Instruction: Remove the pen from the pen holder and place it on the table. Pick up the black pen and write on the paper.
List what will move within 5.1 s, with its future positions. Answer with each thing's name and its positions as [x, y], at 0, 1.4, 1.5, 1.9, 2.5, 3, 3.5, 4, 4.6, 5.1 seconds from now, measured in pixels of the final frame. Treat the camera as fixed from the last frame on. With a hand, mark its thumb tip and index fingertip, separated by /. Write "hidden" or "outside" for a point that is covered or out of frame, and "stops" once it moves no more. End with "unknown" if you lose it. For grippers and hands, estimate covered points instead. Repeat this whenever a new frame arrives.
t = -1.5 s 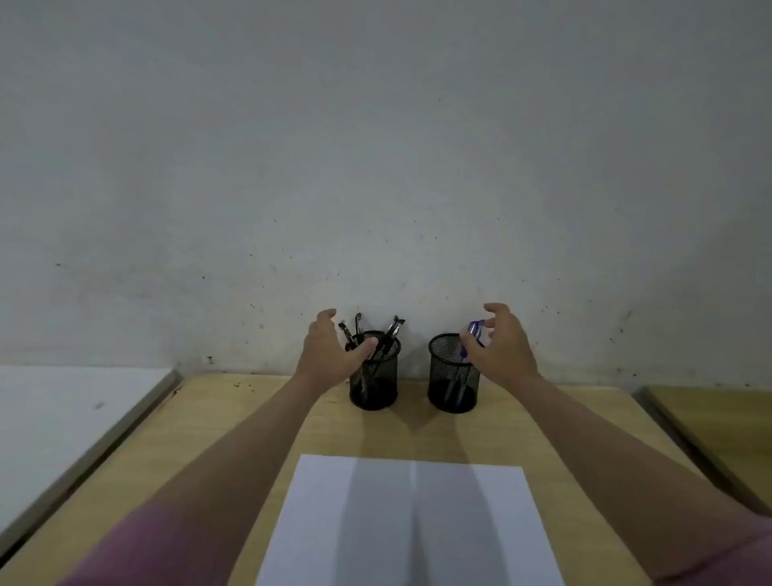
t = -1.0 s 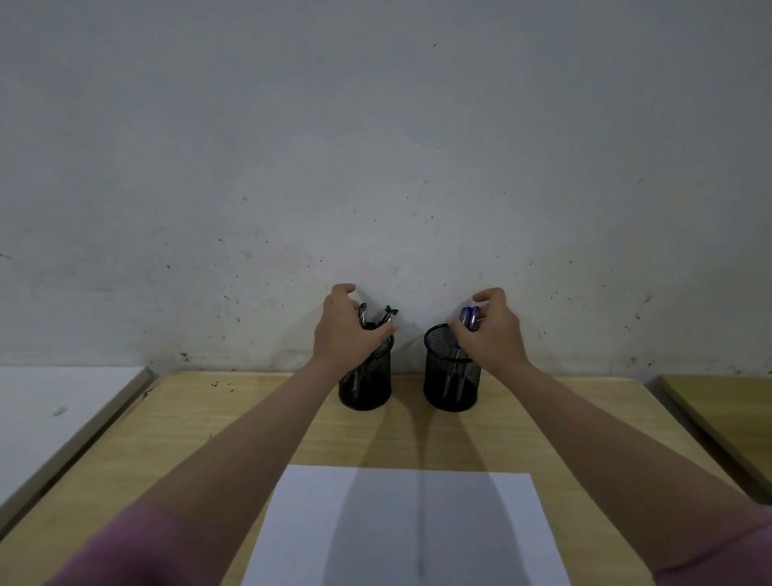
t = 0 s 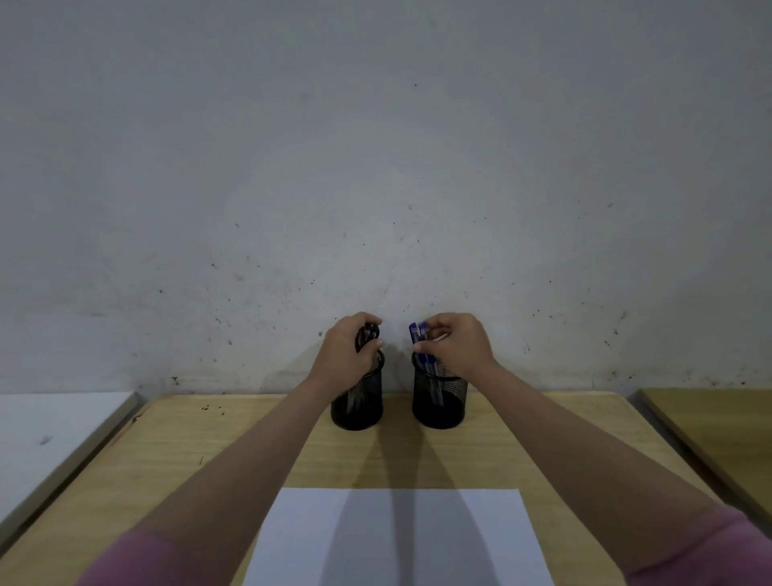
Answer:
bunch of black pens: [367, 348] [345, 443] [347, 448] stops
bunch of blue pens: [423, 352] [444, 462] [442, 461] [429, 540] stops
black pen: hidden [362, 460] [362, 459] [366, 480] [360, 472] [355, 470] [377, 448] [382, 439] [458, 426] [415, 463]
black pen cap: hidden hidden hidden hidden hidden hidden hidden hidden [274, 480] [282, 496]
left hand: [380, 340]/[379, 323] [316, 402]/[311, 391] [320, 410]/[317, 403] [337, 415]/[314, 398] outside/[275, 512] outside/[267, 506] [312, 504]/[310, 476] [311, 486]/[312, 480] [271, 501]/[268, 491] [279, 567]/[275, 506]
right hand: [411, 348]/[420, 328] [449, 413]/[468, 399] [450, 419]/[468, 410] [442, 419]/[453, 415] [368, 488]/[369, 474] [372, 486]/[365, 481] [386, 457]/[401, 424] [348, 462]/[344, 467] [416, 428]/[417, 438] [376, 464]/[374, 472]

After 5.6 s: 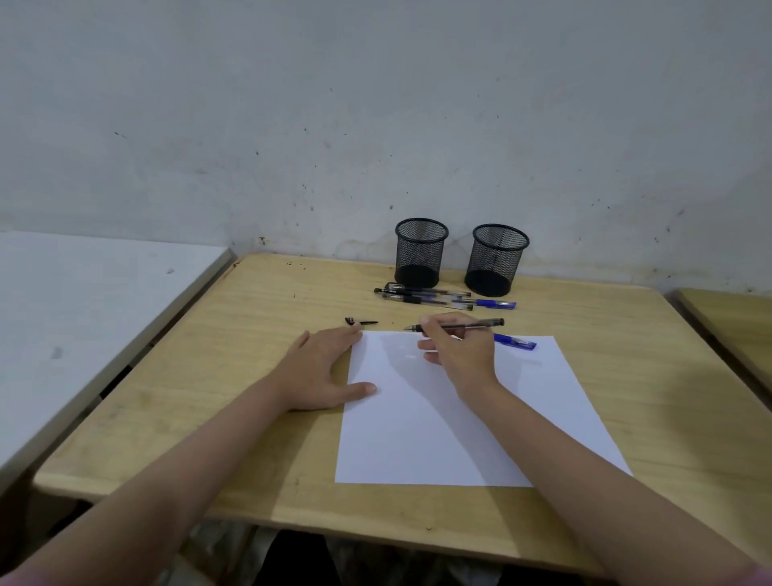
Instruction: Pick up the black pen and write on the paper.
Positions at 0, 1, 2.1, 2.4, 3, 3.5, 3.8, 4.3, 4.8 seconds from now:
black pen: [455, 326] [403, 313] [402, 313] [402, 313] [415, 311] [429, 300] [436, 289] [451, 284] [495, 276]
black pen cap: [361, 321] [361, 321] [361, 321] [361, 321] [361, 321] [362, 322] [363, 299] [383, 283] [437, 283]
left hand: [374, 387]/[362, 328] [367, 387]/[356, 332] [368, 389]/[356, 333] [368, 389]/[356, 332] [368, 390]/[356, 334] [358, 315]/[359, 306] [358, 299]/[359, 296] [386, 289]/[390, 282] [426, 285]/[440, 278]
right hand: [425, 317]/[426, 320] [373, 310]/[385, 318] [373, 315]/[383, 317] [375, 315]/[386, 316] [384, 309]/[395, 312] [390, 281]/[395, 282] [414, 277]/[410, 274] [428, 279]/[425, 273] [474, 274]/[469, 275]

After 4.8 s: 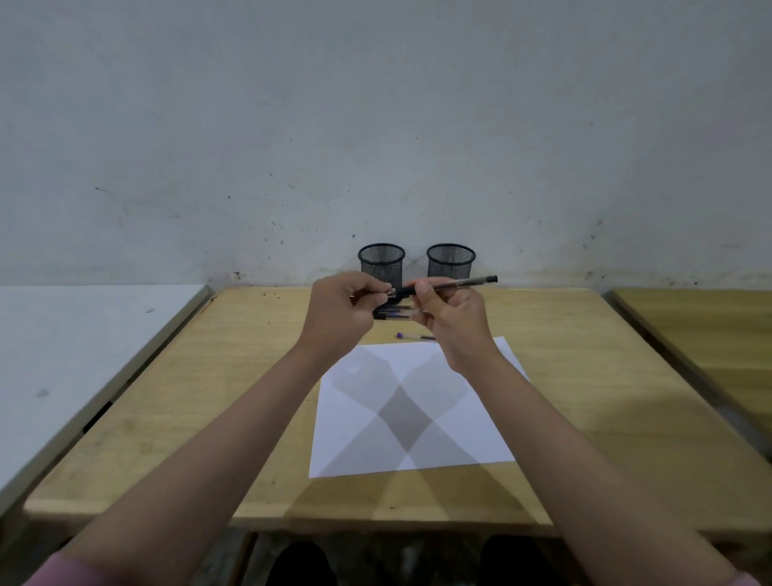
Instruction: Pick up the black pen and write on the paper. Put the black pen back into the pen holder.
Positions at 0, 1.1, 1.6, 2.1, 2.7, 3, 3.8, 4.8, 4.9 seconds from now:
black pen: [439, 285] outside outside hidden hidden hidden hidden hidden hidden
black pen: hidden hidden hidden hidden hidden [386, 314] [385, 318] [395, 287] [397, 286]
left hand: [378, 297]/[388, 289] [770, 495]/[769, 441] outside outside [458, 346]/[454, 320] [348, 350]/[336, 329] [328, 367]/[323, 341] [356, 299]/[357, 291] [353, 298]/[354, 289]
right hand: [417, 283]/[411, 285] outside outside outside [504, 351]/[504, 331] [405, 330]/[403, 315] [383, 316]/[379, 313] [397, 282]/[450, 283] [392, 279]/[422, 282]

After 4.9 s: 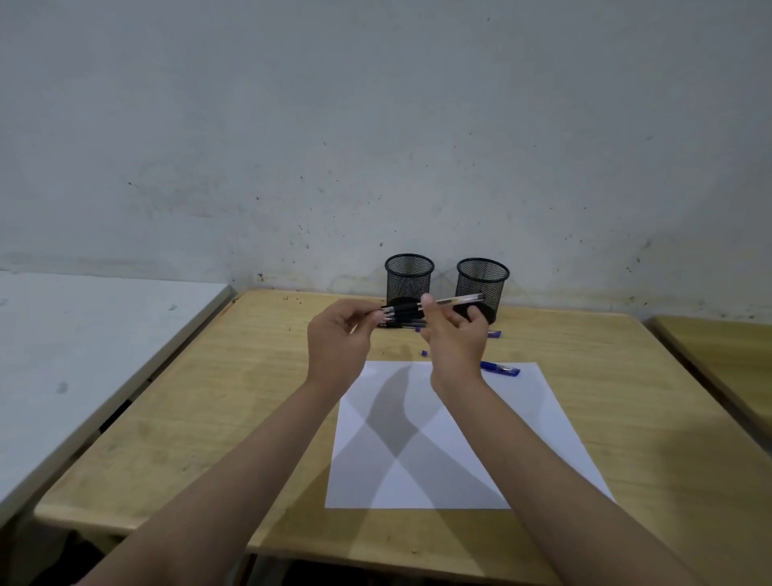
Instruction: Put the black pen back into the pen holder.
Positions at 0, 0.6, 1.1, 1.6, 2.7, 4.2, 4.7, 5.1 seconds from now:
black pen: [428, 304] [436, 310] [527, 292] [476, 314] [393, 334] [391, 334] [403, 332] [410, 319]
black pen cap: hidden hidden [326, 307] [340, 348] [340, 345] [340, 345] [344, 349] [349, 326]
left hand: [381, 315]/[383, 306] [382, 324]/[382, 314] [325, 315]/[327, 311] [346, 351]/[340, 348] [342, 399]/[349, 364] [342, 399]/[348, 365] [335, 350]/[344, 340] [346, 330]/[349, 322]
right hand: [423, 296]/[453, 300] [412, 298]/[404, 319] [491, 279]/[481, 285] [430, 315]/[434, 312] [364, 341]/[374, 343] [365, 346]/[374, 346] [370, 321]/[375, 324] [381, 316]/[382, 312]

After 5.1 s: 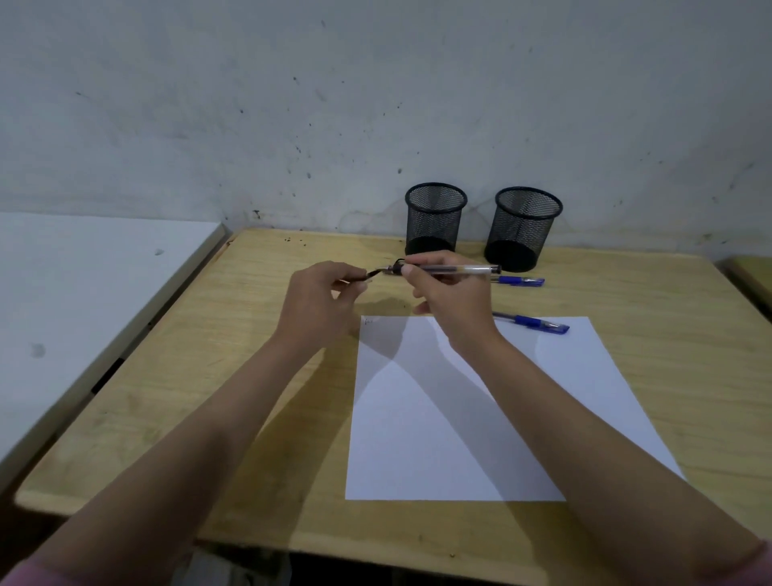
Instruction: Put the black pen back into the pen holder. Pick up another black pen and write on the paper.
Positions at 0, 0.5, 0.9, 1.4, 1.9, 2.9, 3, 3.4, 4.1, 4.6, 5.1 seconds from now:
black pen: [442, 269] [458, 266] [474, 238] [459, 207] [461, 144] [440, 210] stops
black pen: hidden hidden hidden [435, 270] [435, 270] [427, 269] [424, 271] [417, 272] [412, 294] [458, 265] [543, 256]
black pen cap: [364, 277] [390, 275] [403, 250] hidden hidden hidden hidden hidden hidden hidden hidden
left hand: [361, 282]/[364, 272] [383, 280]/[395, 267] [390, 253]/[406, 244] [407, 200]/[414, 187] [433, 196]/[416, 200] [371, 316]/[345, 288] [375, 340]/[342, 293] [371, 341]/[343, 292] [390, 296]/[375, 274] [399, 298]/[400, 287] [339, 282]/[341, 280]
right hand: [405, 266]/[406, 261] [417, 274]/[420, 269] [431, 242]/[430, 245] [440, 210]/[438, 192] [451, 139]/[487, 63] [426, 271]/[414, 261] [422, 274]/[409, 260] [404, 268]/[400, 263] [405, 287]/[399, 281] [437, 277]/[453, 272] [506, 246]/[500, 257]

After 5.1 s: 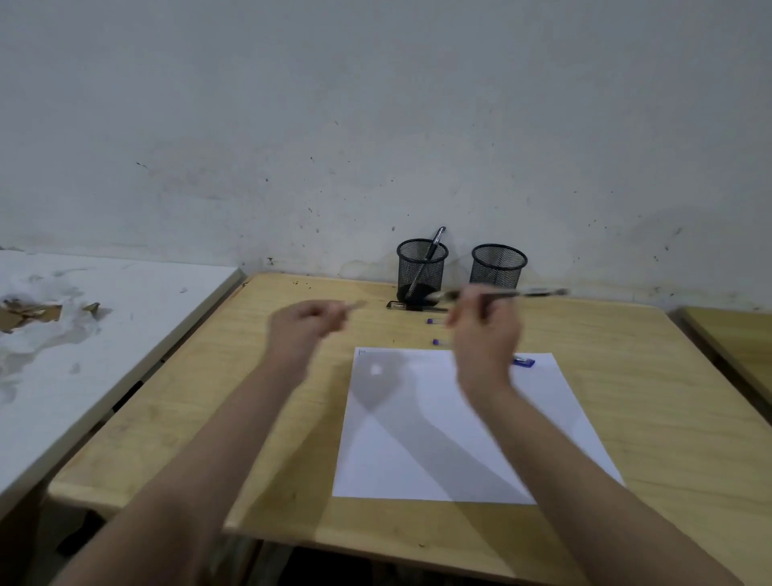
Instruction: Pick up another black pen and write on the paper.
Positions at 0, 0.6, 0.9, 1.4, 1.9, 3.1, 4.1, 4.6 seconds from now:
black pen: [497, 295] [510, 295] [479, 305] [408, 322] [403, 326] [408, 325] [416, 312] [426, 306]
black pen cap: [349, 307] [349, 335] [348, 333] [344, 335] [344, 335] [344, 335] [352, 321] [366, 315]
left hand: [338, 313]/[339, 312] [347, 336]/[347, 332] [354, 349]/[349, 335] [370, 393]/[362, 348] [370, 391]/[363, 350] [370, 391]/[363, 351] [353, 324]/[356, 319] [365, 320]/[374, 315]
right hand: [470, 287]/[463, 295] [480, 289]/[476, 301] [446, 299]/[447, 306] [373, 321]/[388, 327] [379, 332]/[390, 335] [385, 334]/[395, 334] [383, 308]/[387, 314] [388, 309]/[393, 311]

